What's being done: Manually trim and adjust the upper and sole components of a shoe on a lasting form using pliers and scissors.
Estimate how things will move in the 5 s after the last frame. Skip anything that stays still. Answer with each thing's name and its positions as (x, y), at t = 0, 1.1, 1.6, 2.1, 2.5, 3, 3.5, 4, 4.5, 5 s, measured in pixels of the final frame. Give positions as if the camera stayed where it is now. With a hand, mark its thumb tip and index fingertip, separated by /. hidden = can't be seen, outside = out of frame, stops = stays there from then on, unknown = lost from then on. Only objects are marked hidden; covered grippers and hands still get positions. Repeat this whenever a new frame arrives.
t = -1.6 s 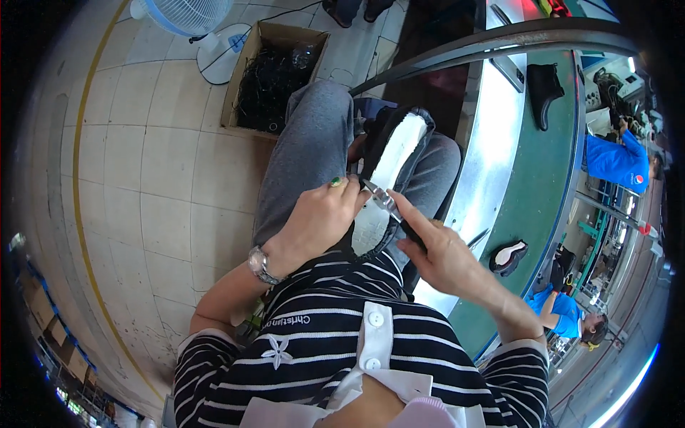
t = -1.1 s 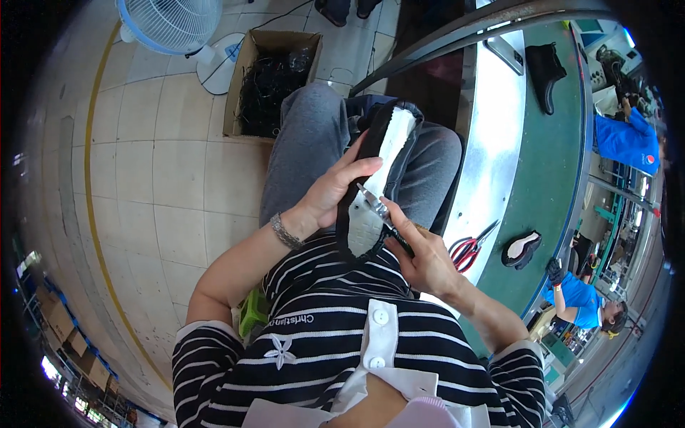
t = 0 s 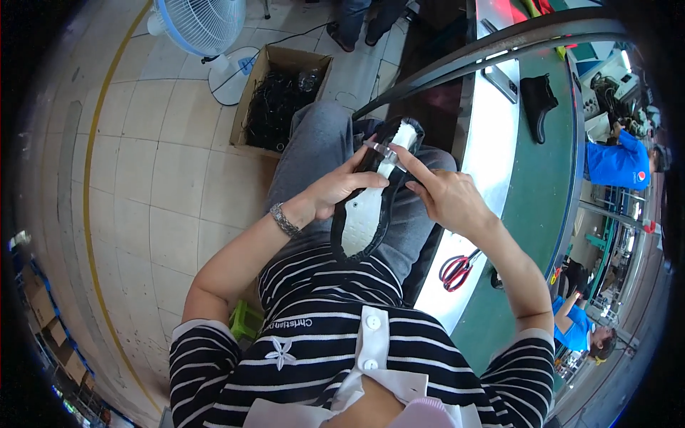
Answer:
lasting pliers with dark handles: (398, 163) (383, 232) (378, 191) (379, 195) (392, 218) (370, 240) (372, 193) (360, 208) (346, 229) (320, 282)
left hand: (386, 179)/(371, 138) (368, 194)/(365, 164) (369, 212)/(359, 159) (370, 220)/(364, 160) (336, 190)/(357, 172) (367, 216)/(348, 163) (369, 237)/(353, 162) (367, 242)/(355, 169) (362, 252)/(354, 178) (364, 257)/(354, 169)
right hand: (414, 187)/(399, 145) (401, 248)/(382, 218) (402, 220)/(379, 176) (390, 217)/(377, 173) (419, 232)/(369, 223) (396, 256)/(375, 213) (392, 220)/(376, 177) (384, 234)/(367, 194) (388, 246)/(348, 214) (366, 285)/(323, 274)

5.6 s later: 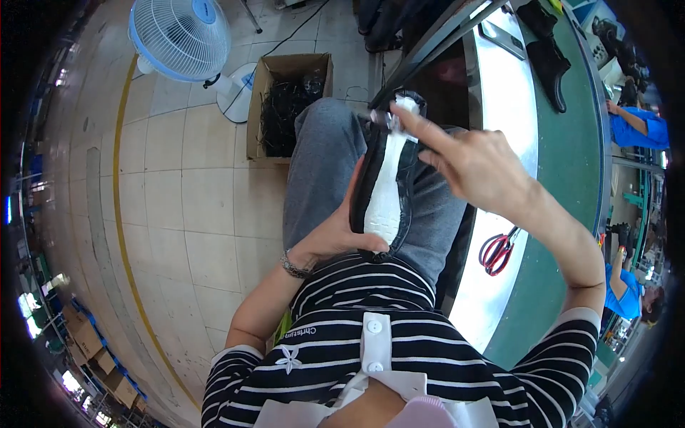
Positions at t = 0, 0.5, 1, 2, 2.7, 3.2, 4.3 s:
black ankle boot with white insole: (386, 177) (401, 179) (412, 181) (394, 235) (402, 229) (516, 196) hidden
lasting pliers with dark handles: (396, 125) (471, 102) (440, 249) (420, 266) (497, 218) stops
left hand: (387, 249)/(365, 159) (414, 174)/(403, 144) (381, 252)/(384, 143) (373, 162)/(409, 185) (404, 129)/(427, 203) (341, 123)/(361, 124) (348, 114)/(333, 103)
right hand: (429, 165)/(400, 111) (473, 134)/(482, 78) (431, 261)/(428, 243) (422, 284)/(436, 288) (418, 258)/(427, 206) (493, 232)/(491, 219) (553, 56)/(558, 57)

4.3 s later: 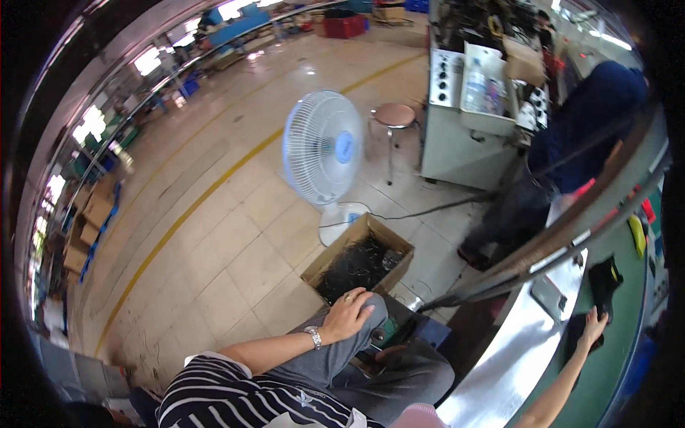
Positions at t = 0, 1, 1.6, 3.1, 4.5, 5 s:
black ankle boot with white insole: (581, 337) (560, 401) (378, 406) (353, 370) stops
lasting pliers with dark handles: outside outside hidden (404, 406) (400, 379) (424, 357)
left hand: (371, 308)/(368, 293) (391, 335)/(392, 307) (335, 420)/(389, 371) (362, 344)/(375, 330) (364, 343)/(391, 333) (361, 338)/(390, 332)
right hand: (598, 308)/(603, 307) (603, 391)/(594, 407) (436, 393)/(432, 392) (391, 410)/(419, 387) (382, 393)/(414, 360) (404, 374)/(434, 330)

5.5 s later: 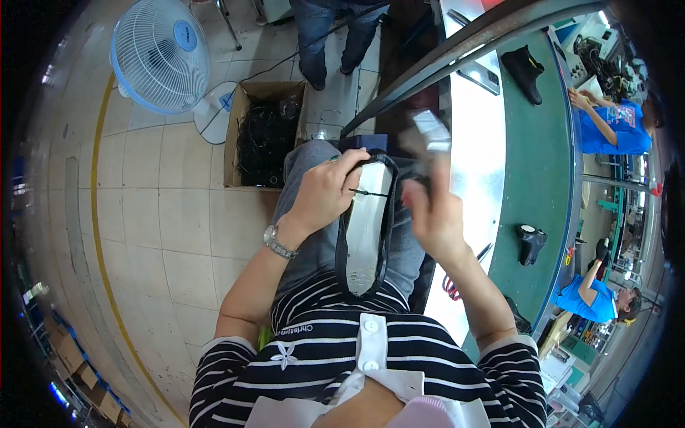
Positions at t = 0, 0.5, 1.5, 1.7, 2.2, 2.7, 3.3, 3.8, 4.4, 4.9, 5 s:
black ankle boot with white insole: (366, 225) (364, 227) (366, 238) (369, 243) (370, 252) (380, 215) (314, 222) (357, 223) (361, 224) stops
lasting pliers with dark handles: (430, 155) (437, 210) (420, 271) (410, 296) (405, 289) (454, 230) (461, 222) stops
red-handled scissors: (457, 280) (457, 280) (457, 280) (457, 280) (457, 280) (457, 280) (464, 270) (447, 271) (390, 266) (467, 261) (469, 265)
left hand: (355, 177)/(365, 156) (372, 242)/(360, 201) (375, 220)/(366, 194) (384, 227)/(373, 209) (386, 239)/(367, 214) (370, 270)/(359, 195) (298, 223)/(305, 205) (364, 207)/(351, 181) (358, 209)/(339, 176) (360, 175)/(357, 169) (344, 168)/(340, 170)
right hand: (408, 188)/(435, 137) (418, 223)/(428, 203) (414, 280)/(407, 265) (398, 307)/(392, 295) (392, 297)/(412, 310) (448, 230)/(461, 218) (451, 278)/(465, 278) (464, 287)/(419, 270) (390, 260)/(380, 287) (461, 260)/(457, 265) (462, 266)/(465, 268)

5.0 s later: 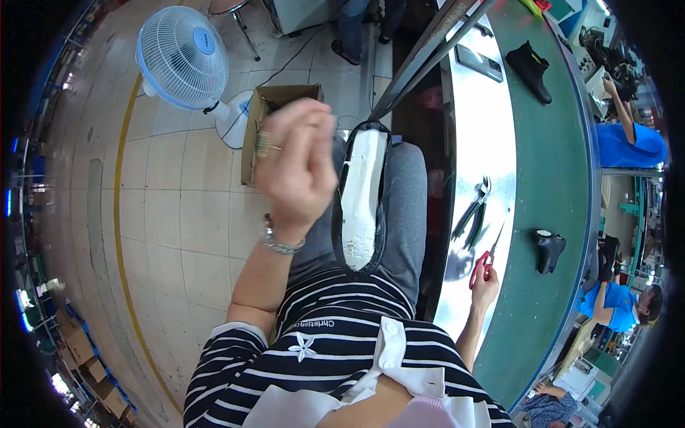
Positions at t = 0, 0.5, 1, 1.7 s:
black ankle boot with white insole: (362, 199) (362, 199) (413, 166) (419, 145)
lasting pliers with dark handles: (475, 211) (475, 211) (481, 217) (477, 169)
left hand: (327, 121)/(325, 124) (285, 129)/(258, 104) (442, 183)/(444, 154) (436, 122)/(428, 115)
right hand: (480, 262)/(483, 265) (484, 227)/(498, 224) (481, 209)/(476, 207) (461, 180)/(458, 145)

